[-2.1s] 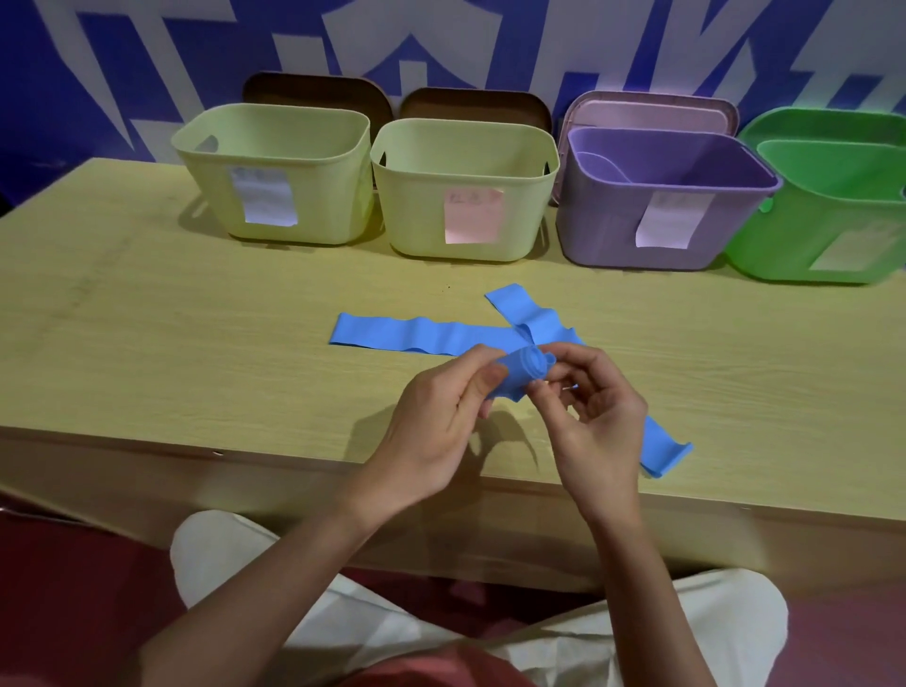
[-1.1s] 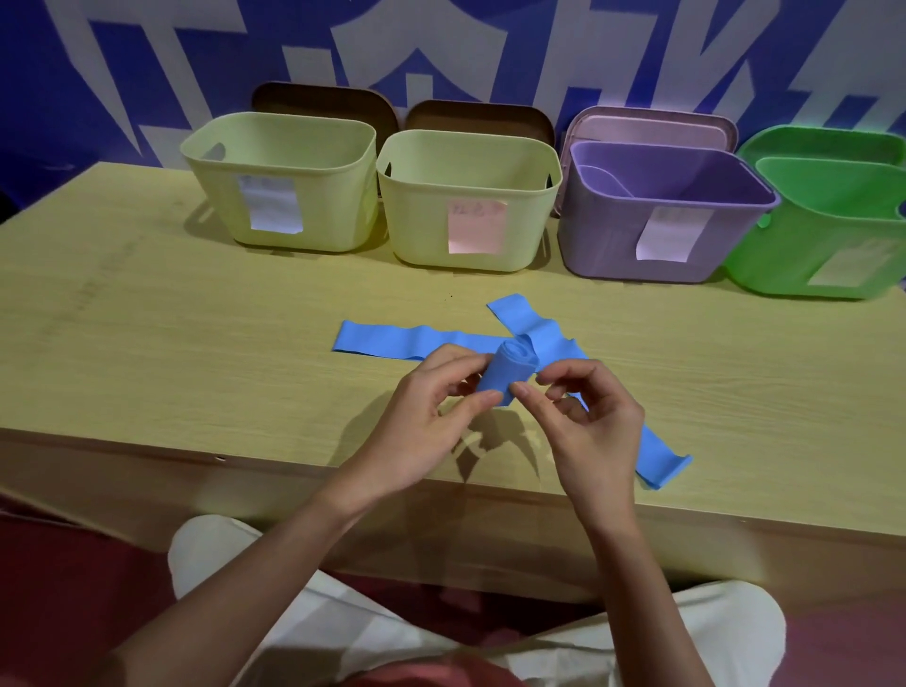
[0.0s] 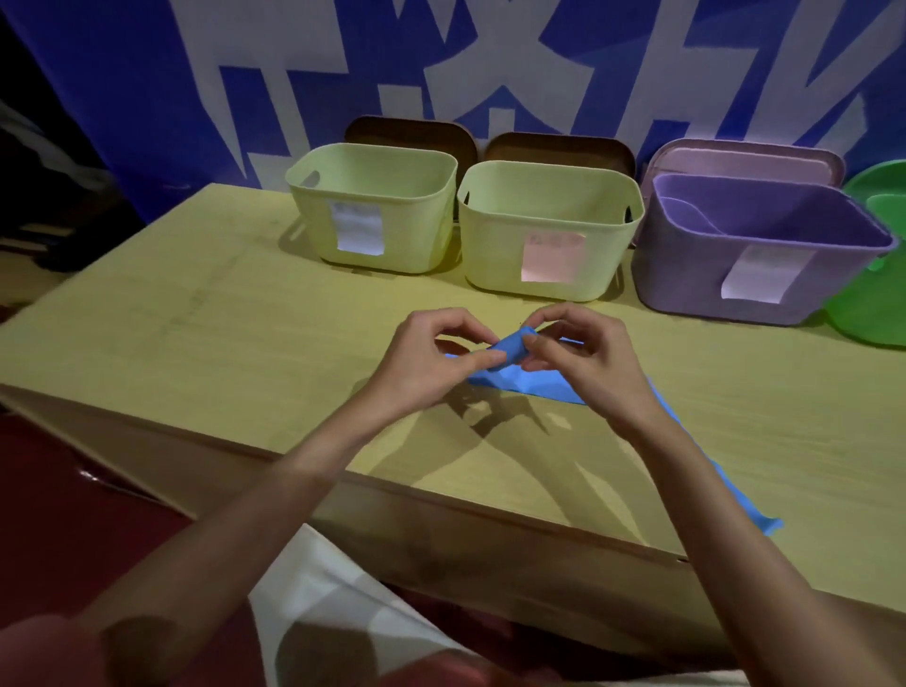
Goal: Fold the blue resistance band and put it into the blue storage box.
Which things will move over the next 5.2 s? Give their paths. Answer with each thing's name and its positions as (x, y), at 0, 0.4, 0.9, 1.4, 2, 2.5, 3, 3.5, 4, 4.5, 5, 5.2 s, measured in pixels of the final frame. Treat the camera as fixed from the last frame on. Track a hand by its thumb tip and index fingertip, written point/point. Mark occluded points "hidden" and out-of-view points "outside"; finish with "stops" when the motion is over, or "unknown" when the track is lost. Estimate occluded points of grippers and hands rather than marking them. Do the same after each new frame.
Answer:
blue resistance band: (508, 348) (442, 322) (399, 187) (407, 183) (428, 221) (428, 215) hidden hidden hidden hidden hidden hidden
blue resistance band: (662, 401) (662, 401) (662, 401) (662, 401) (662, 401) (662, 401) (662, 401) (662, 401) (662, 401) (631, 397) (539, 329) (501, 316)
left hand: (499, 356)/(495, 344) (430, 335)/(433, 287) (394, 198)/(399, 178) (406, 190)/(402, 186) (416, 231)/(418, 223) (411, 201)/(405, 208) (395, 185)/(403, 201) (508, 355)/(509, 350) (573, 338)/(566, 320) (593, 326)/(590, 317) (479, 272)/(477, 268) (433, 265)/(423, 261)
right hand: (528, 339)/(527, 335) (453, 318)/(451, 309) (418, 171)/(420, 154) (417, 187)/(418, 181) (430, 179)/(424, 177) (437, 149)/(437, 134) (445, 193)/(446, 175) (599, 321)/(606, 307) (631, 399)/(651, 383) (650, 363)/(651, 342) (599, 400)/(606, 395) (586, 389)/(593, 386)

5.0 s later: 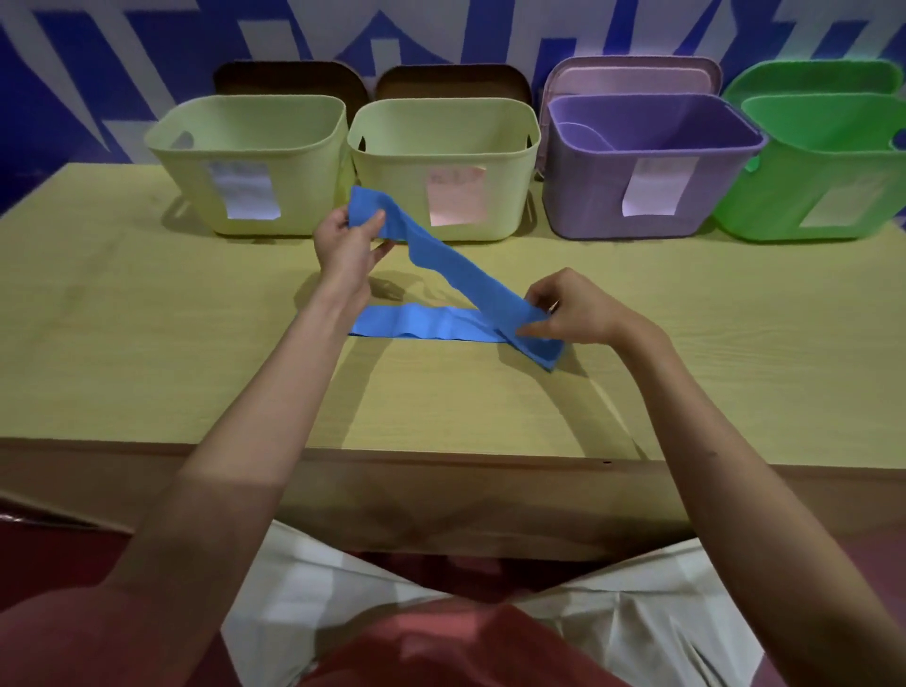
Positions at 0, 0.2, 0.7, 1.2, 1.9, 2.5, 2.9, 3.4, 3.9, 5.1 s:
blue resistance band: (459, 272) (416, 265) (259, 275) (249, 298) (260, 301) (267, 328) (274, 341) (275, 343) (273, 343) (265, 334)
left hand: (384, 219)/(380, 215) (335, 218)/(322, 215) (194, 224)/(154, 220) (223, 296)/(212, 272) (304, 339)/(302, 316) (315, 374)/(315, 368) (327, 398)/(327, 397) (323, 398)/(321, 397) (328, 399)/(324, 396) (315, 388)/(313, 396)
right hand: (522, 331)/(528, 325) (508, 322)/(515, 319) (352, 311)/(342, 308) (322, 318)/(330, 321) (327, 315)/(340, 315) (344, 365)/(341, 362) (351, 390)/(347, 385) (355, 379)/(351, 380) (352, 392)/(347, 385) (343, 367)/(337, 368)

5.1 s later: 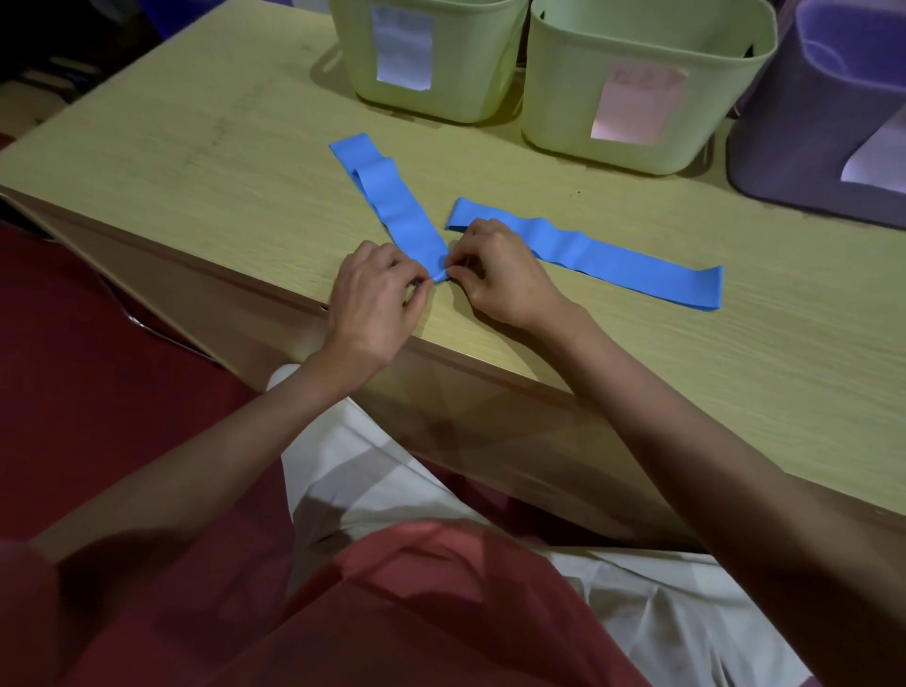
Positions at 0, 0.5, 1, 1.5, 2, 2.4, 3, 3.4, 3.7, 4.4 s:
blue resistance band: (395, 207) (391, 201) (390, 197) (395, 205) (423, 218) (493, 177) (644, 195) (664, 204) (661, 194) (643, 203)
left hand: (425, 278)/(420, 285) (415, 264)/(407, 267) (414, 260)/(405, 262) (411, 277)/(408, 261) (406, 203)/(417, 195) (461, 97)/(473, 83) (656, 27)/(636, 85) (670, 39)/(675, 102) (688, 17)/(650, 108) (658, 17)/(622, 101)
right hand: (456, 267)/(449, 266) (445, 272)/(439, 261) (448, 263)/(435, 246) (436, 262)/(438, 263) (450, 207)/(444, 202) (521, 118)/(521, 82) (724, 63)/(723, 66) (722, 98)/(741, 64) (736, 78)/(747, 44) (704, 94)/(721, 57)

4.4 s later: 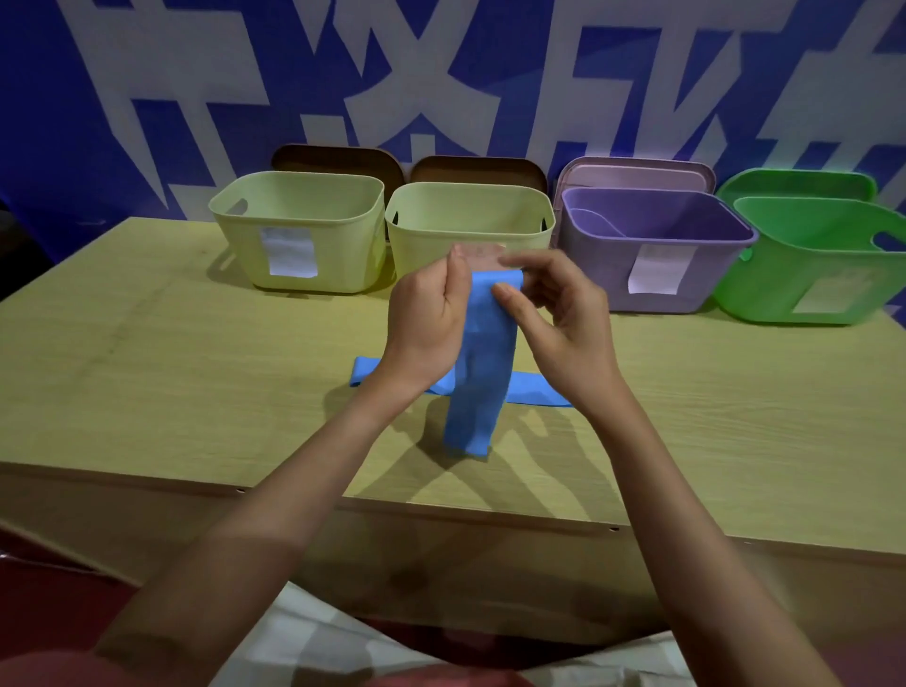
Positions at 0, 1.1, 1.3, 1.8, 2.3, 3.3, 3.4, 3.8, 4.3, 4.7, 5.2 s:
blue resistance band: (484, 357) (472, 354) (482, 349) (466, 346) (474, 347) (472, 354) (471, 353) (456, 350) (463, 349) (462, 341) (458, 330)
left hand: (456, 246)/(448, 297) (458, 257)/(440, 309) (451, 249)/(435, 308) (452, 253)/(428, 310) (455, 258)/(434, 313) (448, 275)/(428, 296) (445, 261)/(428, 309) (445, 266)/(423, 298) (436, 290)/(426, 308) (434, 274)/(422, 318) (417, 267)/(414, 301)
right hand: (499, 285)/(499, 266) (491, 297)/(489, 279) (493, 292)/(486, 284) (483, 295)/(478, 274) (490, 286)/(483, 306) (489, 300)/(480, 287) (489, 296)/(481, 286) (477, 301)/(470, 293) (475, 301)/(468, 305) (475, 289)/(498, 327) (463, 301)/(462, 274)

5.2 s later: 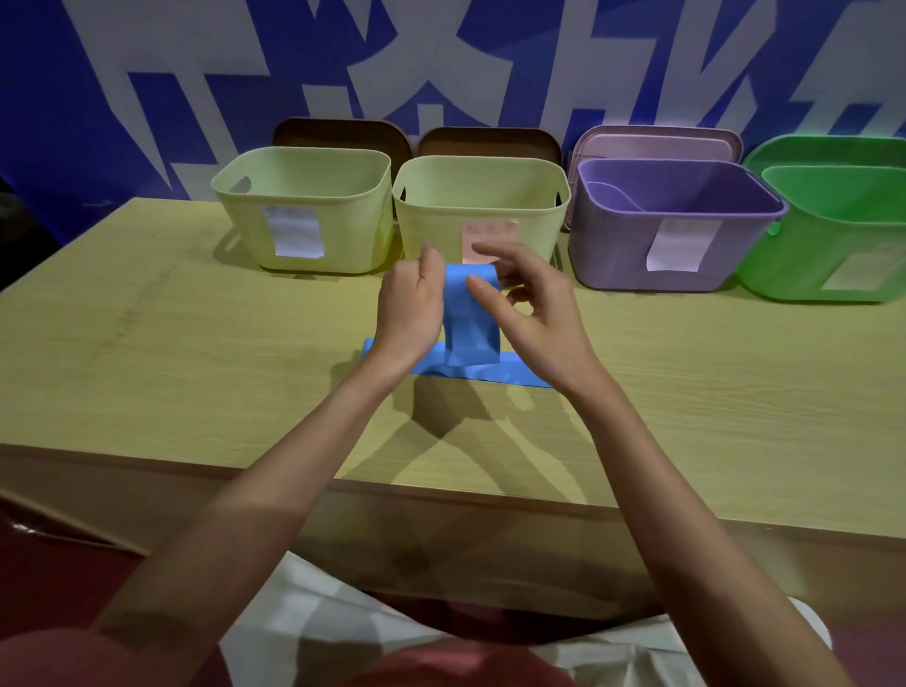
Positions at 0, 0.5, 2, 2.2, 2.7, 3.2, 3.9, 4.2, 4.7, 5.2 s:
blue resistance band: (470, 312) (465, 306) (476, 297) (483, 301) (499, 303) (495, 300) (485, 289) (487, 285) (452, 294) (411, 307)
left hand: (427, 246)/(424, 282) (431, 280)/(428, 291) (449, 254)/(445, 292) (456, 256)/(455, 300) (467, 285)/(475, 303) (471, 276)/(486, 306) (466, 284)/(464, 307) (466, 279)/(481, 305) (446, 289)/(471, 308) (404, 310)/(424, 323)
right hand: (475, 281)/(474, 252) (475, 295)/(469, 268) (482, 283)/(479, 244) (481, 285)/(482, 261) (488, 287)/(497, 262) (487, 289)/(500, 279) (502, 286)/(508, 261) (498, 282)/(500, 254) (460, 291)/(459, 269) (424, 304)/(413, 275)

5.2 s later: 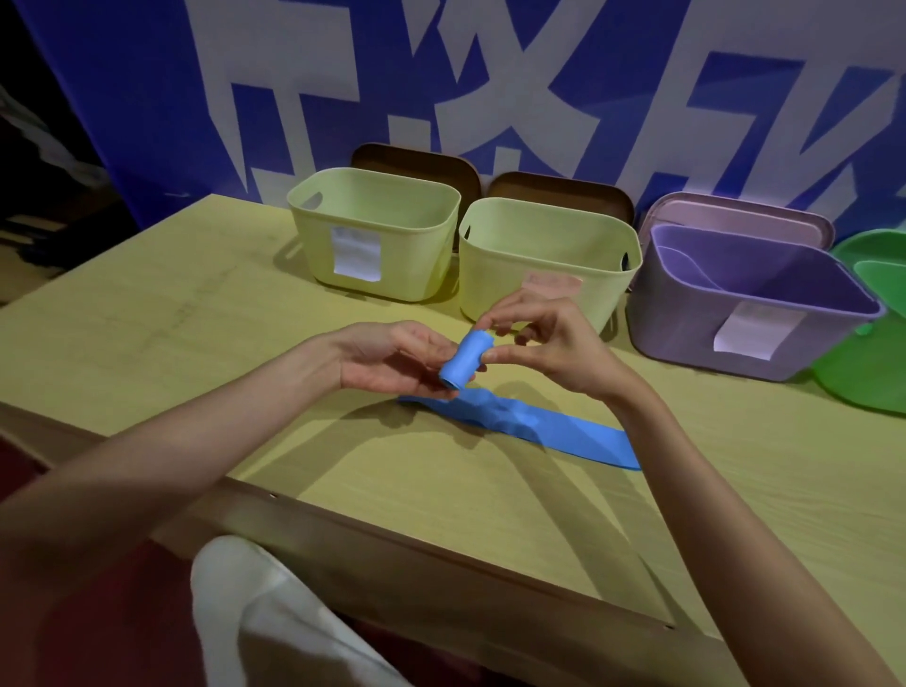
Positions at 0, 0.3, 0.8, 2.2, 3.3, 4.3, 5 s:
blue resistance band: (466, 358) (434, 285) (397, 214) (423, 255) hidden hidden hidden
blue resistance band: (524, 421) (524, 421) (524, 421) (524, 421) (524, 421) (521, 423) (542, 387)
left hand: (460, 363)/(475, 375) (437, 286)/(429, 285) (403, 214)/(385, 204) (423, 260)/(411, 260) (429, 329)/(430, 323) (411, 382)/(403, 374) (421, 364)/(423, 350)
right hand: (479, 357)/(473, 326) (464, 275)/(459, 253) (443, 203)/(441, 193) (438, 210)/(437, 208) (583, 354)/(591, 331) (645, 434)/(645, 438) (673, 390)/(650, 378)

